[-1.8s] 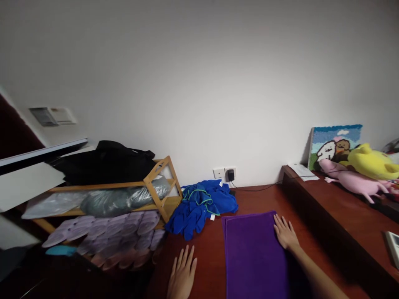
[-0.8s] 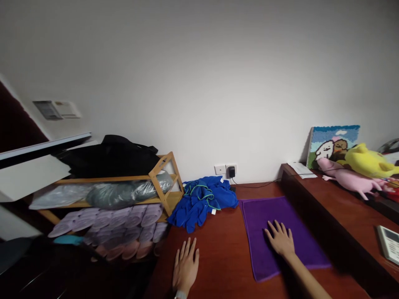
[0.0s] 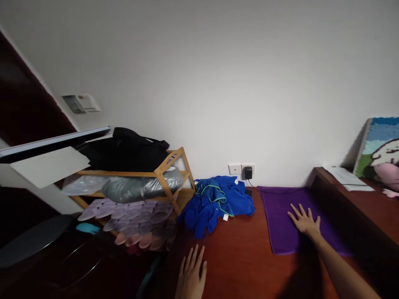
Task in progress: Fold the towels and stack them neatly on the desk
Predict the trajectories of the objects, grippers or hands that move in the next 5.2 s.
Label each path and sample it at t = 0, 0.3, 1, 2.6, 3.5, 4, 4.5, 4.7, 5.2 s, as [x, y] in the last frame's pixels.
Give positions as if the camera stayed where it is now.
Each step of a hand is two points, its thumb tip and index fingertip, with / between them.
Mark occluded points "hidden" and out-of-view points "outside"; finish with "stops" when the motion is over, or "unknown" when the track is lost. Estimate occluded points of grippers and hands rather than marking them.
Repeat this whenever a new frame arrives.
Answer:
blue towel with green trim: [213, 195] [213, 195] [208, 199] hidden hidden outside [257, 296] [259, 282] [257, 273]
right hand: [290, 214]/[293, 204] [290, 215]/[292, 206] [215, 201]/[213, 199] unknown

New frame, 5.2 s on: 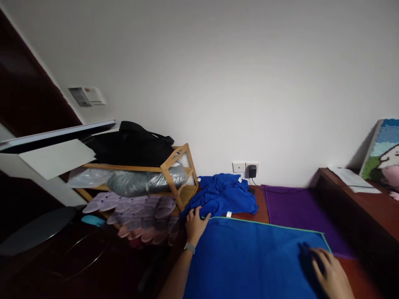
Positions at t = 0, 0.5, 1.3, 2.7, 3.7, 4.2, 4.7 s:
left hand: [208, 213]/[202, 207] [210, 200]/[204, 193] [216, 231]/[213, 219] [213, 269]/[212, 248] [208, 287]/[205, 263] outside outside
right hand: [311, 257]/[308, 246] [308, 276]/[302, 255] [297, 242]/[298, 228] [286, 265]/[285, 244] outside/[296, 287] outside outside

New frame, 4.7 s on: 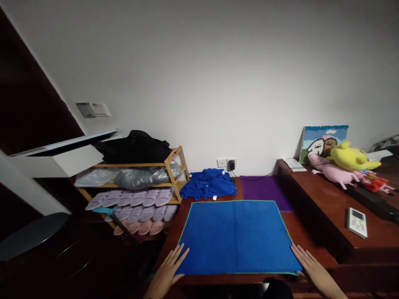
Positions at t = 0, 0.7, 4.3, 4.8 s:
blue towel with green trim: [235, 234] [235, 234] [211, 241] [209, 238]
left hand: [179, 270]/[190, 248] [196, 235]/[194, 224] unknown
right hand: [297, 269]/[291, 249] [248, 246]/[247, 231] [192, 206]/[192, 207] [189, 210]/[188, 212]

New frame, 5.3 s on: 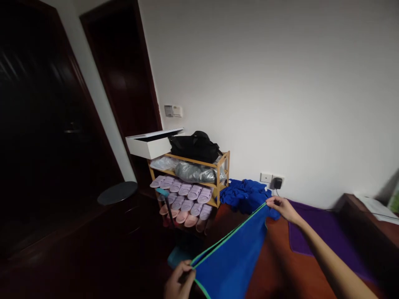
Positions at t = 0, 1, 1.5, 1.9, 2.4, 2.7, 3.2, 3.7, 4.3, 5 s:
blue towel with green trim: [237, 259] [283, 256] [300, 282] [291, 294] [307, 271] [317, 289] [257, 268] [256, 258] stops
left hand: [197, 264]/[191, 271] [236, 231]/[226, 221] [248, 248]/[237, 248] [247, 254]/[242, 259] unknown
right hand: [267, 204]/[266, 204] outside outside outside outside [361, 213]/[355, 209] [268, 245]/[264, 239] [285, 266]/[286, 252] [279, 236]/[282, 228] [279, 233]/[281, 224]

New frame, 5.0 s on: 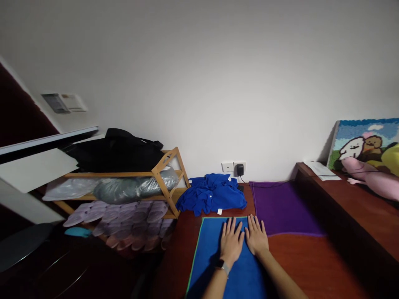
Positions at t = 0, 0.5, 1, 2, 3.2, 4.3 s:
left hand: [239, 232]/[239, 220] [218, 227]/[218, 217] [237, 239]/[237, 224] [237, 275]/[234, 254] outside/[205, 283] outside/[252, 279]
right hand: [246, 229]/[248, 217] [245, 228]/[247, 217] [246, 241]/[248, 227] [249, 265]/[252, 247] outside/[258, 277] outside/[254, 293]

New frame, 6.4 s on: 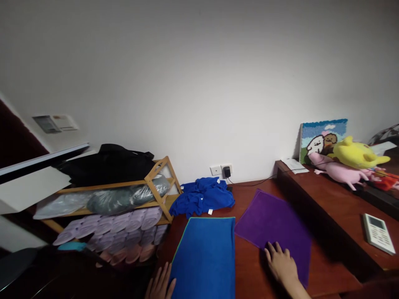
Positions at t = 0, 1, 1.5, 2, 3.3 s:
purple towel: [276, 230] [280, 234] [271, 214] [264, 199] [259, 204]
left hand: [175, 280]/[175, 263] [187, 257]/[186, 245] unknown
right hand: [268, 247]/[270, 238] [262, 220]/[262, 211] unknown

